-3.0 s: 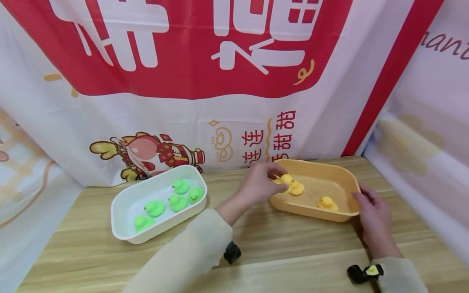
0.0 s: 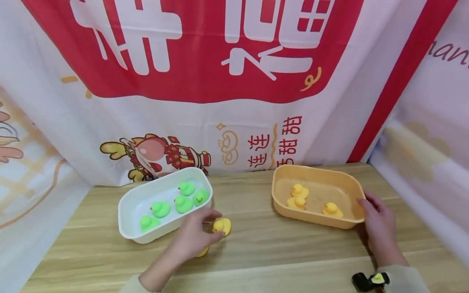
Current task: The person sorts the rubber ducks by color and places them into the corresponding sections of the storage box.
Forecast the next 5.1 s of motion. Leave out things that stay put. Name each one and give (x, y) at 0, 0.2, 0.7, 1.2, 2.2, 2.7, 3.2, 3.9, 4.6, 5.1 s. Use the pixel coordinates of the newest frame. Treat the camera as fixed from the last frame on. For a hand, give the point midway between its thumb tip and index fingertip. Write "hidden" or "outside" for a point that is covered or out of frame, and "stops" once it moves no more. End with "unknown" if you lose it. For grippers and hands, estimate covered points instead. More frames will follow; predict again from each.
yellow rubber duck: (222, 226) (222, 226) (221, 229) (224, 221) (243, 205) (257, 196) (278, 192) (311, 196) (316, 204) (316, 205)
left hand: (221, 225) (220, 228) (217, 226) (219, 219) (238, 202) (253, 194) (275, 188) (308, 192) (312, 202) (313, 204)

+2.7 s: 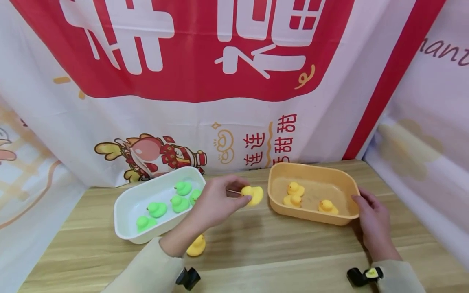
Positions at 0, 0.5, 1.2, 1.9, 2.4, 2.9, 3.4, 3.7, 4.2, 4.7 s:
yellow rubber duck: (252, 195) (273, 190) (307, 193) (311, 201) (311, 203) (309, 203) stops
left hand: (248, 192) (269, 186) (303, 189) (307, 199) (308, 201) (312, 191) (288, 211) (257, 228) (215, 233) (193, 235)

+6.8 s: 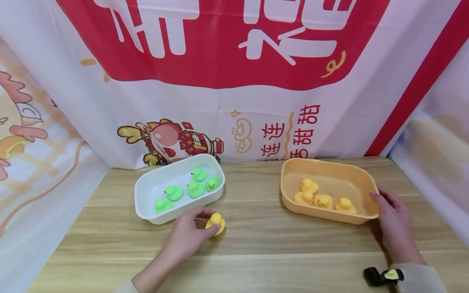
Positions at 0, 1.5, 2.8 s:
yellow rubber duck: (215, 223) (342, 184) (334, 191)
left hand: (217, 219) (337, 185) (332, 174)

